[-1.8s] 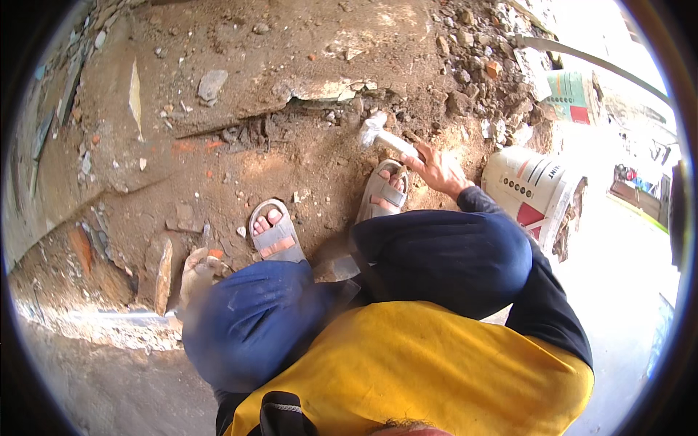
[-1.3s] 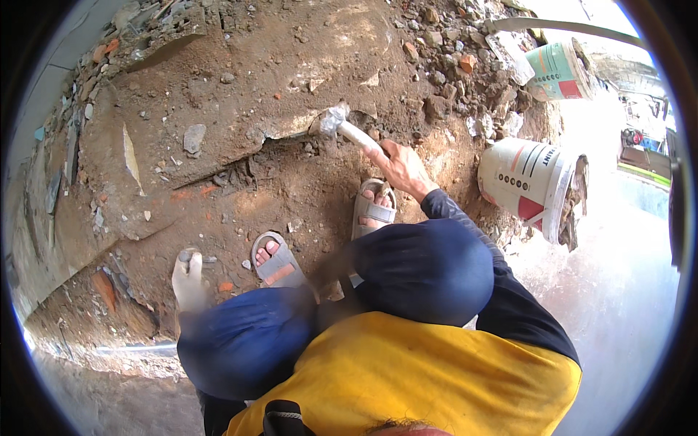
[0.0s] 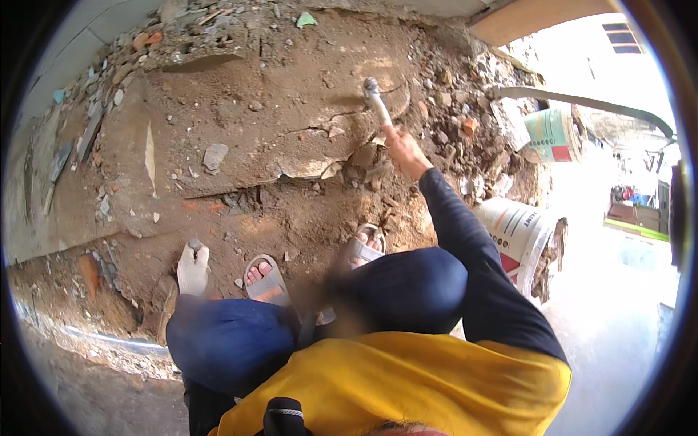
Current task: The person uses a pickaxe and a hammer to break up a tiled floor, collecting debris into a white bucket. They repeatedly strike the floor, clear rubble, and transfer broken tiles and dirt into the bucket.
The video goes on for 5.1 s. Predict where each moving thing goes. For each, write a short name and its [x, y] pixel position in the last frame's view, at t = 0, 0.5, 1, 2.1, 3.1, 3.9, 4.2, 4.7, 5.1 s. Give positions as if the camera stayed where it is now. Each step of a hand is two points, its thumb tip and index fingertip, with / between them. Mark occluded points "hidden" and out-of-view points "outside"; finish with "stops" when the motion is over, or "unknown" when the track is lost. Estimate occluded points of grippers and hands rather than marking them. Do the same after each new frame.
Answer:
hammer with wooden handle: [381, 110] hidden hidden [372, 54] [360, 23] [384, 2] [474, 1] [372, 15] [312, 131]
metal chisel: [195, 247] [196, 237] [195, 228] [198, 230] [200, 229] [201, 225] stops
left hand: [203, 246]/[203, 249] [202, 240]/[199, 240] [204, 231]/[194, 231] [205, 231]/[194, 229] [207, 232]/[196, 230] [207, 229]/[195, 228] [206, 231]/[195, 231] [207, 228]/[198, 229] [208, 226]/[199, 227]
right hand: [382, 121]/[386, 144] [422, 13]/[417, 18] outside/[442, 14] [371, 59]/[381, 70] [379, 60]/[379, 80] [387, 35]/[379, 56] [366, 56]/[371, 41] [391, 8]/[354, 45] [325, 142]/[344, 157]

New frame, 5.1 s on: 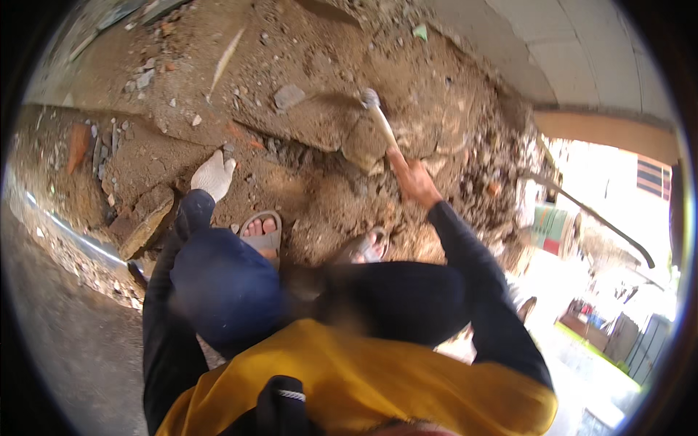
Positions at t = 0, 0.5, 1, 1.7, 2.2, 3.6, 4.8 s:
hammer with wooden handle: [383, 125] [601, 67] [454, 49] [432, 41] [347, 119] [366, 126] [428, 182]
right hand: [392, 141]/[394, 162] [628, 112]/[528, 12] [472, 98]/[438, 113] [451, 83]/[423, 110] [359, 146]/[368, 167] [377, 141]/[387, 149] [425, 203]/[416, 215]

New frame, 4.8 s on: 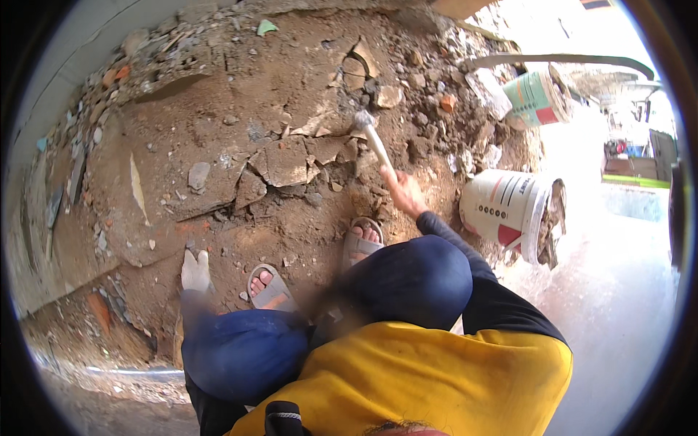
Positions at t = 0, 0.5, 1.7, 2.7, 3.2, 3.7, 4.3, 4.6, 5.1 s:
hammer with wooden handle: [375, 145] [373, 98] [415, 157] [416, 152] [416, 149] [436, 160] [405, 124] [394, 189] [357, 140]
right hand: [383, 167]/[388, 181] [381, 123]/[382, 140] [415, 175]/[424, 175] [387, 135]/[398, 122] [411, 162]/[407, 173] [436, 171]/[440, 182] [405, 131]/[393, 147] [397, 198]/[390, 215] [361, 145]/[352, 167]

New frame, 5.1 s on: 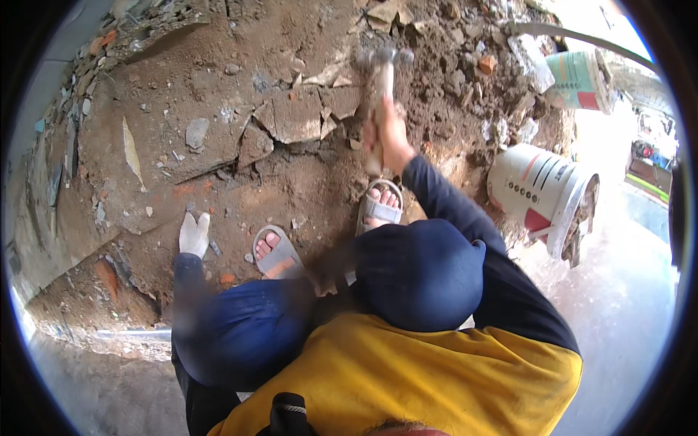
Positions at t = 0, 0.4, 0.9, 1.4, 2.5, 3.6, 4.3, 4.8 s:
hammer with wooden handle: [382, 93] [385, 136] [334, 113] [322, 115] [393, 159] [458, 127] [439, 141] [439, 141]
brown dirt-covered brick: hidden hidden hidden hidden hidden [382, 91] [379, 97] [434, 89]
right hand: [386, 99]/[374, 123] [398, 143]/[388, 168] [368, 127]/[376, 149] [360, 126]/[367, 137] [408, 162]/[416, 175] [456, 148]/[466, 148] [391, 83]/[393, 90] [457, 84]/[470, 68]

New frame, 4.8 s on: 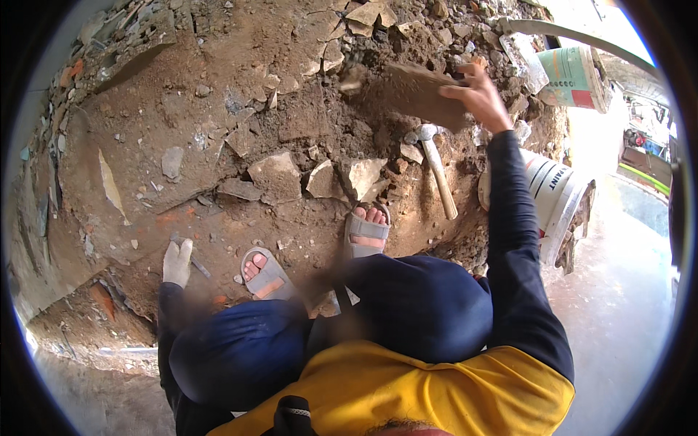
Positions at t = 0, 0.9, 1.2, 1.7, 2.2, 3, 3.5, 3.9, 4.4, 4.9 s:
hammer with wooden handle: [436, 167] [436, 167] [436, 167] [436, 167] [436, 167] [436, 167] [431, 153] [429, 156] [183, 186] [49, 245]
metal chisel: [199, 265] [202, 267] [201, 267] [203, 268] [203, 269] [201, 267] [203, 267] [207, 279] [151, 288] hidden
brown dirt-covered brick: [421, 95] [480, 108] stops
brown dirt-covered brick: [302, 122] [302, 122] [302, 122] [283, 120] [299, 118] [392, 93] [494, 71] stops
left hand: [188, 242]/[188, 244] [191, 239]/[185, 243] [190, 240]/[187, 243] [193, 239]/[184, 239] [191, 241]/[184, 239] [189, 240]/[187, 241] [189, 237]/[186, 238] [187, 236]/[196, 238] [90, 254]/[105, 255] [37, 266]/[31, 260]
right hand: [446, 91]/[459, 72] [321, 129]/[330, 108] [325, 139]/[327, 90] [292, 137]/[283, 90] [301, 136]/[289, 81] [425, 118]/[404, 60] [428, 170]/[445, 161] [428, 167]/[424, 176] [218, 225]/[223, 202] [120, 117]/[124, 112]

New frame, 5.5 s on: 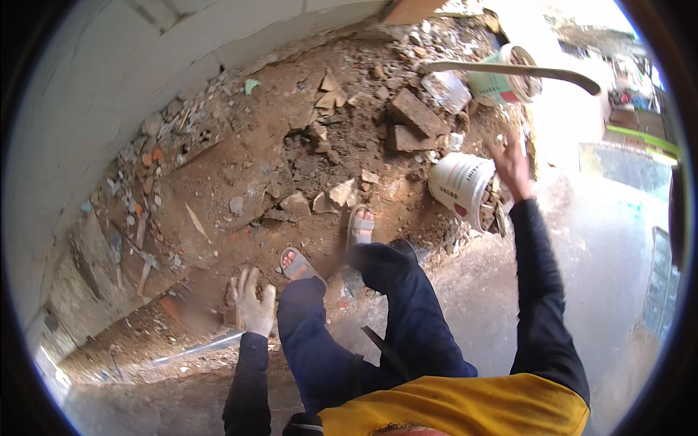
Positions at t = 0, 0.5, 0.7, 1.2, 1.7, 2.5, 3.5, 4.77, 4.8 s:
long-handled hoe: [496, 69] [472, 95] [443, 115] [445, 90] [342, 139] [353, 157] [328, 112] [330, 86] [321, 85]
left hand: [270, 286]/[254, 270] [368, 241]/[354, 228] [456, 219]/[436, 199] [411, 167]/[398, 166] [306, 238]/[292, 250] [305, 266]/[285, 268] [292, 197]/[279, 208] [261, 143]/[246, 152] [255, 136]/[241, 144]
right hand: [483, 140]/[495, 116] [504, 138]/[507, 132] [460, 158]/[463, 155] [440, 71]/[437, 84] [323, 133]/[326, 142] [332, 148]/[335, 158] [321, 97]/[324, 105] [344, 65]/[339, 71] [333, 66]/[329, 71]

